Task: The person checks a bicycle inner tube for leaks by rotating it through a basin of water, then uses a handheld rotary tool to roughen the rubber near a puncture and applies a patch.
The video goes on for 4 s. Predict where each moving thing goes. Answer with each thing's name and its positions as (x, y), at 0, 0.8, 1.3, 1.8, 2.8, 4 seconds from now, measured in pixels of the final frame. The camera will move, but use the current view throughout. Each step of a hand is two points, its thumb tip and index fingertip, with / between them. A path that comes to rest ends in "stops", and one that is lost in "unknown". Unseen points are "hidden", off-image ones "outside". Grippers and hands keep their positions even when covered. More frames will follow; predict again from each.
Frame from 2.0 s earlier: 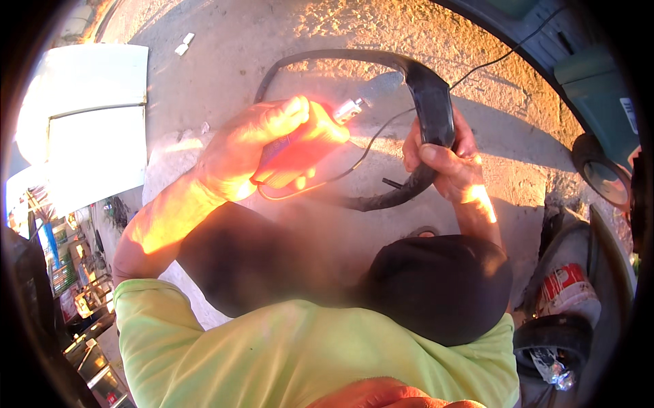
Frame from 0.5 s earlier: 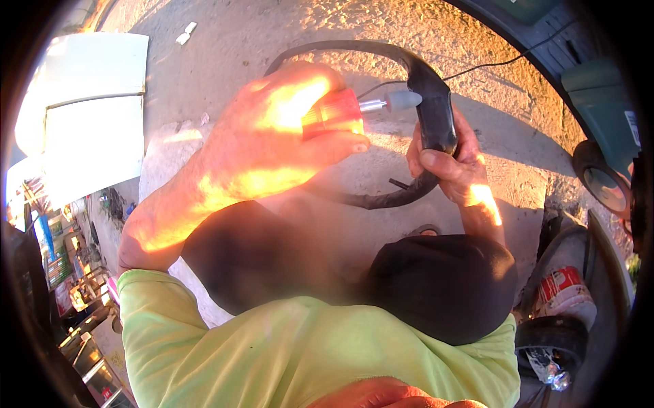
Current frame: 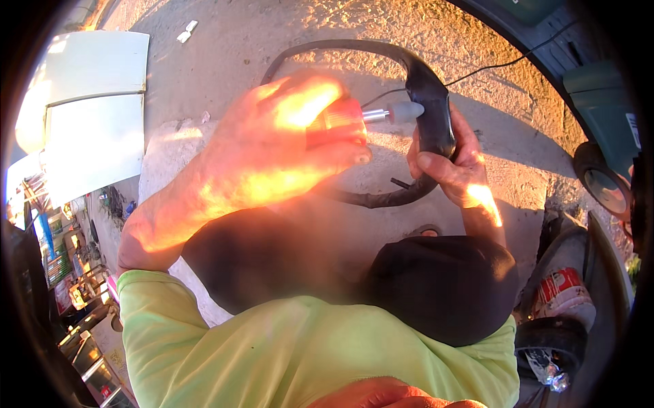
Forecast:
black bicycle inner tube: (434, 112) (434, 115) (443, 104) (477, 112) (468, 113) (465, 111)
red rotary tool with grey grinding tip: (333, 124) (336, 131) (421, 17) outside (366, 108) (368, 110)
left hand: (347, 156)/(344, 106) (346, 163)/(347, 114) (449, 46)/(419, 2) outside (370, 141)/(387, 71) (377, 143)/(384, 76)
right hand: (419, 161)/(418, 95) (420, 164)/(419, 97) (433, 140)/(424, 108) (469, 148)/(451, 111) (458, 156)/(439, 104) (454, 154)/(436, 101)

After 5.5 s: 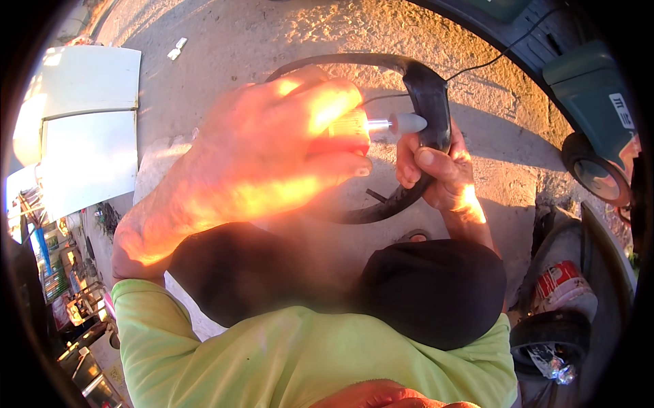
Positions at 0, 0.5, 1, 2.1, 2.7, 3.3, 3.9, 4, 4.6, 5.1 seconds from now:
black bicycle inner tube: (433, 110) (434, 112) (435, 113) (435, 114) (435, 114) (436, 115) (440, 117) (436, 116) (429, 116) (414, 119)
red rotary tool with grey grinding tip: (337, 134) (329, 113) (332, 121) (329, 114) (332, 119) (336, 123) (340, 122) (339, 113) (344, 115) (330, 115)
left hand: (338, 158)/(351, 100) (340, 144)/(342, 81) (342, 149)/(344, 83) (343, 150)/(343, 82) (342, 151)/(346, 87) (344, 152)/(345, 84) (351, 152)/(349, 86) (355, 147)/(351, 84) (362, 150)/(360, 90) (336, 145)/(348, 79)
right hand: (424, 152)/(404, 109) (425, 153)/(408, 106) (426, 156)/(407, 105) (425, 157)/(408, 110) (424, 156)/(408, 109) (424, 158)/(405, 108) (431, 157)/(408, 109) (432, 157)/(407, 109) (416, 153)/(407, 114) (391, 156)/(403, 95)

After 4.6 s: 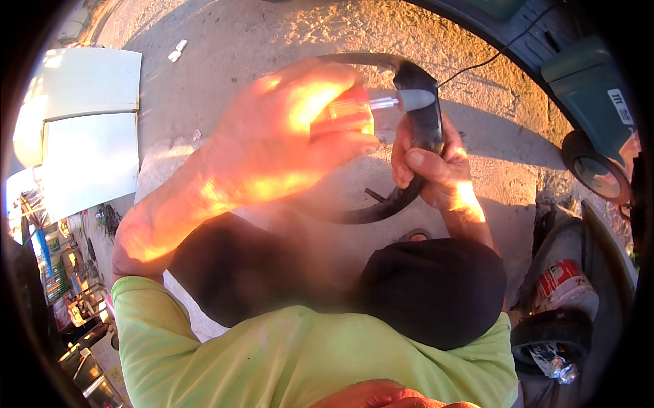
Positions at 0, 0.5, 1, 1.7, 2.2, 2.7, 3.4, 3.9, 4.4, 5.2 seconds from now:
black bicycle inner tube: (425, 114) (411, 118) (406, 112) (402, 110) (401, 119) (401, 111) (401, 110) (398, 117) (400, 113) (399, 111)
red rotary tool with grey grinding tip: (340, 113) (327, 114) (331, 126) (329, 127) (325, 117) (328, 129) (327, 126) (320, 115) (328, 132) (331, 130)
left hand: (358, 148)/(356, 89) (333, 143)/(343, 78) (332, 154)/(351, 88) (328, 153)/(349, 93) (328, 151)/(341, 90) (329, 159)/(349, 104) (331, 156)/(344, 101) (325, 146)/(334, 87) (331, 164)/(352, 109) (335, 158)/(349, 100)
right hand: (412, 151)/(404, 113) (388, 154)/(400, 94) (384, 156)/(396, 99) stops

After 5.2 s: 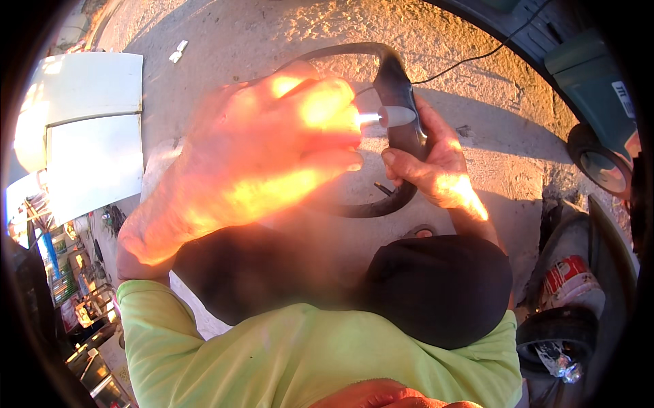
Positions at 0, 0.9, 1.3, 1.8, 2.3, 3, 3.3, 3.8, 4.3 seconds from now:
black bicycle inner tube: (401, 105) (432, 97) (433, 97) (440, 102) (441, 101) (452, 102) (453, 103) (451, 106) (456, 110)
red rotary tool with grey grinding tip: (329, 125) (351, 117) (357, 119) (348, 101) (354, 110) (348, 98) (350, 98) (352, 110) (357, 108)
left hand: (334, 154)/(346, 95) (365, 144)/(367, 88) (372, 143)/(373, 86) (371, 131)/(367, 75) (374, 139)/(375, 84) (368, 128)/(366, 72) (374, 132)/(369, 72) (372, 140)/(372, 79) (380, 140)/(379, 81)
right hand: (386, 154)/(397, 94) (422, 141)/(410, 99) (429, 139)/(411, 101) (441, 135)/(415, 107) (440, 136)/(415, 109) (453, 135)/(417, 83) (454, 135)/(418, 80) (454, 135)/(420, 94) (455, 136)/(420, 84)

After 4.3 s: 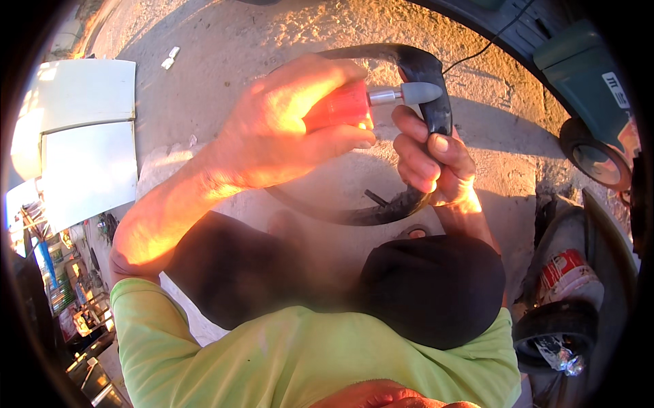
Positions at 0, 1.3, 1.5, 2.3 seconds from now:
black bicycle inner tube: (435, 106) (359, 84) (357, 87) (361, 96)
red rotary tool with grey grinding tip: (335, 109) (228, 109) (233, 110) (240, 114)
left hand: (359, 140)/(355, 82) (259, 145)/(240, 68) (263, 146)/(246, 73) (265, 155)/(258, 77)
right hand: (434, 132)/(399, 83) (347, 134)/(353, 54) (343, 134)/(351, 56) (349, 144)/(349, 65)

